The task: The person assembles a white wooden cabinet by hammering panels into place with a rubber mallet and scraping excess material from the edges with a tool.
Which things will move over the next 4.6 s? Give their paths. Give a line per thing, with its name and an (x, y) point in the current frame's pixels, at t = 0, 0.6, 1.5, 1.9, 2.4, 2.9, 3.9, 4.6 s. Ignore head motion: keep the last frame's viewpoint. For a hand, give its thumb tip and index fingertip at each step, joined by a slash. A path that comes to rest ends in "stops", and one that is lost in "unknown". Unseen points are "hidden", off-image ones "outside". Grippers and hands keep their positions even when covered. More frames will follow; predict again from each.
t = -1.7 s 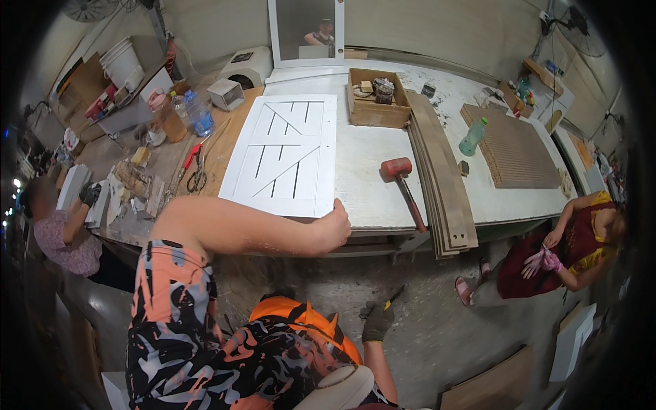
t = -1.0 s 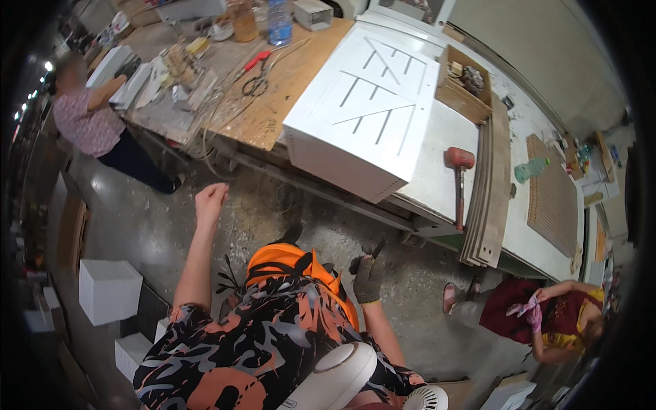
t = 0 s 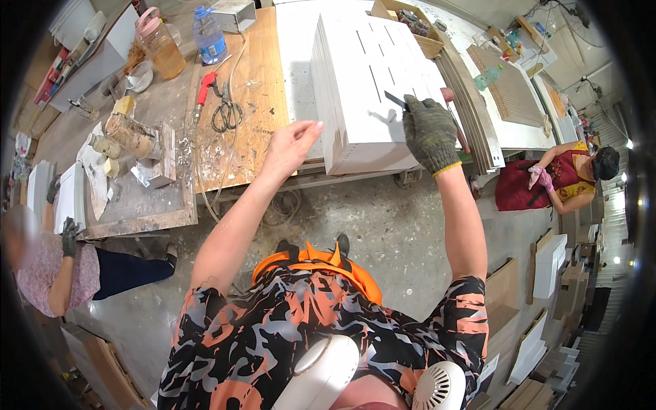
yellow-handled scraper knife: (401, 104) (389, 115) stops
left hand: (320, 127)/(316, 127) (332, 148)/(334, 141) (344, 131)/(337, 141) (346, 131)/(340, 142) (344, 129)/(340, 142) (343, 130)/(338, 141) (343, 134)/(335, 146) (344, 134)/(335, 140)
right hand: (410, 115)/(410, 100) (435, 120)/(447, 110) (439, 122)/(441, 129) (440, 120)/(440, 126) (440, 119)/(438, 124) (441, 120)/(439, 124) (442, 127)/(440, 136) (440, 132)/(442, 138)

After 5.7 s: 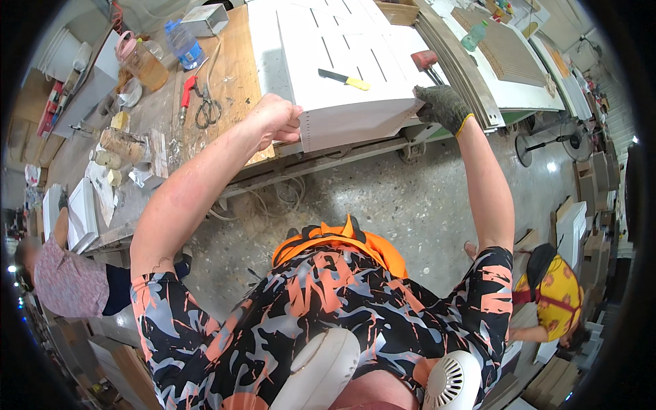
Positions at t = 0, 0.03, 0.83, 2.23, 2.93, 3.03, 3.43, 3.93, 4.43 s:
red rubber mallet: (427, 67) (427, 67) (427, 67) (427, 67) (427, 67) (427, 67) (429, 70) (426, 73) (463, 147)
left hand: (302, 109)/(299, 119) (302, 109)/(300, 118) (304, 106)/(300, 120) (314, 139)/(308, 129) (304, 138)/(301, 128) (295, 133)/(291, 123) (292, 80)/(291, 74) (294, 93)/(295, 88) (310, 86)/(300, 80)
right hand: (415, 88)/(418, 97) (415, 88)/(417, 97) (415, 89)/(416, 99) (431, 89)/(429, 99) (429, 91)/(427, 101) (442, 92)/(438, 100) (435, 97)/(449, 90) (438, 94)/(442, 95) (434, 168)/(435, 169)

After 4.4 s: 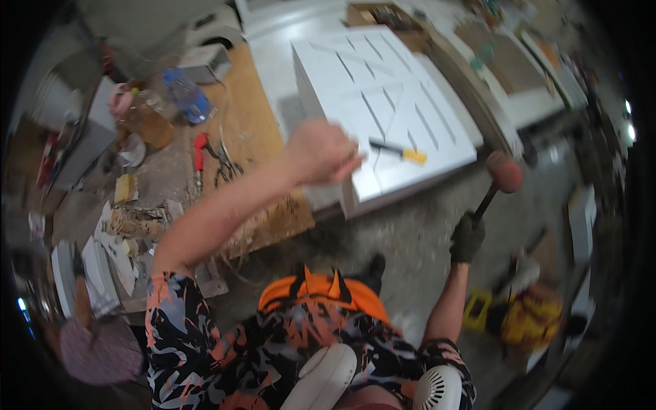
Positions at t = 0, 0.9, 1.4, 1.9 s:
red rubber mallet: (494, 189) (379, 249) (363, 244) (357, 242)
left hand: (354, 156)/(343, 151) (388, 118)/(381, 111) (388, 113)/(380, 105) (386, 111)/(376, 104)
right hand: (468, 213)/(468, 212) (345, 248)/(354, 242) (329, 242)/(336, 238) (324, 240)/(330, 237)

